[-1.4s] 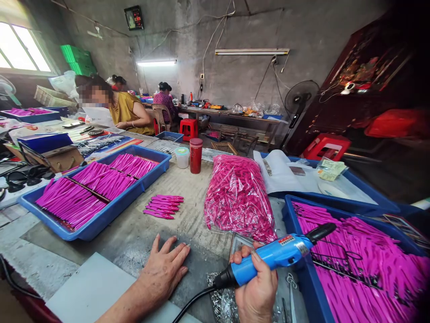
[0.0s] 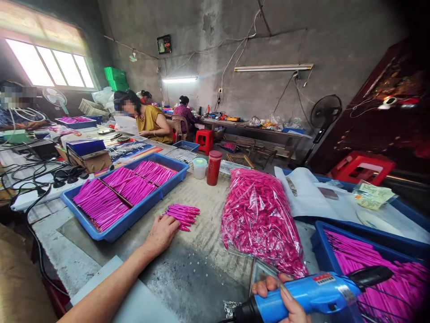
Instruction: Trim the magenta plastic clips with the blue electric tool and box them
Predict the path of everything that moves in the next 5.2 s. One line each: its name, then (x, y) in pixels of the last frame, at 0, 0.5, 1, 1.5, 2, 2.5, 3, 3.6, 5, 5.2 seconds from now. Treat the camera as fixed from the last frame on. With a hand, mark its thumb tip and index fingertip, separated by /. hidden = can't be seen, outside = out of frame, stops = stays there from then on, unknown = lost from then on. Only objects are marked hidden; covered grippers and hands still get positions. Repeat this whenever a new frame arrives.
magenta plastic clip: (177, 225) (178, 239) (183, 247) (187, 253) (187, 253) (188, 253) (188, 254) (188, 253) stops
left hand: (177, 227)/(178, 229) (180, 238)/(177, 242) (185, 247)/(181, 253) (187, 254)/(184, 261) (186, 257)/(183, 262) (186, 256)/(184, 261) (186, 257)/(184, 260) (185, 256)/(183, 261) (186, 253)/(183, 260) (186, 251)/(184, 257)

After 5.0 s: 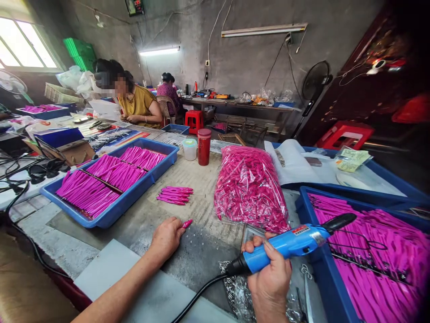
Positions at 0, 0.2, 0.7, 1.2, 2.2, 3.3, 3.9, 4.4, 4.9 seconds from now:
blue electric tool: (284, 246) (284, 246) (286, 244) (285, 244) (285, 244) (285, 244) (250, 211) (210, 194) (207, 194)
left hand: (182, 229)/(180, 236) (181, 227)/(180, 232) (180, 223)/(182, 225) (180, 224)/(182, 226) (181, 231)/(178, 238) (182, 227)/(182, 232) (184, 230)/(183, 240) stops
right hand: (267, 243)/(269, 237) (266, 241)/(268, 236) (266, 240)/(269, 235) (268, 241)/(269, 236) (266, 240)/(269, 235) (266, 239)/(269, 234) (221, 215)/(234, 207) (189, 201)/(203, 194) (187, 200)/(199, 194)

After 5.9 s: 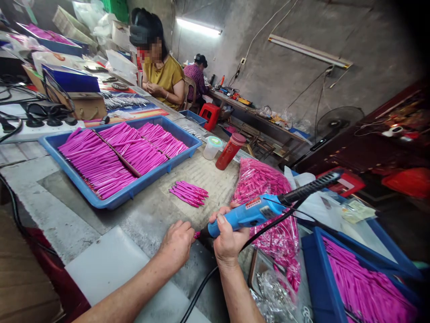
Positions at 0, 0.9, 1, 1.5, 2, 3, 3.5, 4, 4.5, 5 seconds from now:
blue electric tool: (247, 214) (248, 215) (247, 216) (233, 209) (280, 239) (282, 248) (290, 254) (288, 254) (284, 251) (259, 222)
left hand: (191, 236)/(190, 243) (191, 237)/(190, 244) (192, 236)/(190, 244) (190, 236)/(192, 243) (189, 236)/(188, 244) (192, 244)/(191, 252) stops
right hand: (221, 214)/(233, 207) (221, 215)/(233, 208) (218, 215)/(232, 208) (206, 213)/(219, 206) (244, 233)/(257, 225) (250, 242)/(260, 235) (256, 248)/(265, 238) (256, 248)/(265, 240) (253, 246)/(262, 237) (233, 221)/(243, 214)

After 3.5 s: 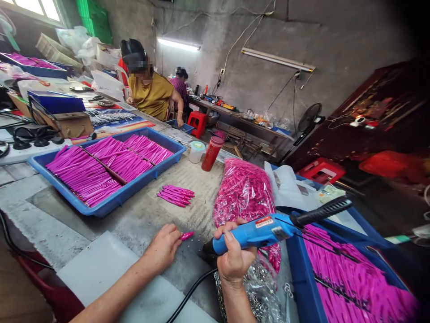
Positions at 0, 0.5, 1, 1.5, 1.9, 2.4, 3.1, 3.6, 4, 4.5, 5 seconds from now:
blue electric tool: (256, 232) (254, 233) (252, 231) (231, 210) (224, 207) (214, 201) (240, 219) (269, 244) (272, 247) (270, 246) (268, 245)
magenta plastic clip: (183, 237) (185, 240) (185, 240) (184, 239) (183, 238) (183, 238) (174, 239) (145, 254) (141, 242) stops
left hand: (181, 238)/(178, 246) (182, 240)/(178, 249) (181, 240)/(179, 249) (181, 241)/(181, 248) (182, 241)/(182, 249) (182, 241)/(183, 249) (174, 238)/(174, 246) (143, 251)/(148, 259) (168, 203)/(169, 207) (176, 201)/(175, 202) (179, 201)/(178, 201)
right hand: (228, 231)/(239, 224) (228, 232)/(239, 225) (226, 231)/(236, 224) (209, 212)/(220, 206) (204, 210)/(215, 204) (194, 207)/(205, 202) (212, 218)/(225, 213) (239, 237)/(249, 233) stops

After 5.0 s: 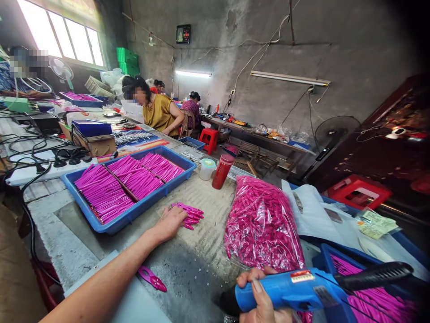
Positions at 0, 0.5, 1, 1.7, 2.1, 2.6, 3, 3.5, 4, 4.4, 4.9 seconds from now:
blue electric tool: (291, 289) (291, 289) (290, 290) (288, 287) (287, 286) (249, 240) (238, 232) (236, 230) (224, 221) (228, 226) (262, 254)
magenta plastic clip: (185, 221) (186, 254) (187, 252) (190, 256) (192, 256) stops
left hand: (188, 221)/(188, 220) (186, 252)/(182, 256) (187, 254)/(184, 257) (189, 259)/(188, 263) (189, 261)/(187, 264) (190, 263)/(188, 265) (191, 263)/(191, 265) (192, 264)/(191, 266) (193, 261)/(194, 265) (192, 261)/(192, 265) (194, 258)/(192, 265)
right hand: (254, 275)/(265, 272) (256, 277)/(266, 274) (257, 276)/(266, 273) (257, 275)/(265, 272) (253, 275)/(262, 270) (223, 238)/(236, 233) (213, 233)/(225, 226) (213, 231)/(224, 226) (201, 230)/(208, 228) (205, 230)/(216, 224) (233, 248)/(246, 243)

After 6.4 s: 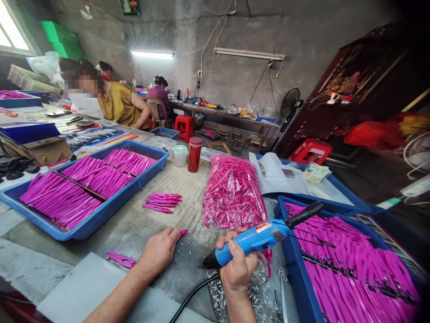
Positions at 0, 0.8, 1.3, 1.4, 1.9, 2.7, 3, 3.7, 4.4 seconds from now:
blue electric tool: (253, 240) (252, 240) (252, 239) (252, 239) (254, 238) (252, 238) (242, 231) (213, 216) (209, 216)
magenta plastic clip: (179, 234) (178, 235) (173, 236) (173, 235) (176, 250) (177, 250) (178, 251) (179, 252) (181, 251)
left hand: (177, 237)/(177, 240) (176, 237)/(176, 238) (171, 237)/(172, 239) (171, 237)/(171, 241) (174, 251)/(172, 256) (173, 255)/(174, 255) (173, 255)/(175, 255) (177, 253)/(176, 259) (177, 254)/(176, 259)
right hand: (232, 238)/(240, 231) (232, 239)/(240, 233) (233, 239)/(240, 232) (232, 239)/(240, 232) (232, 238)/(240, 234) (229, 239)/(237, 232) (218, 234)/(228, 226) (190, 222)/(200, 217) (188, 224)/(198, 215)

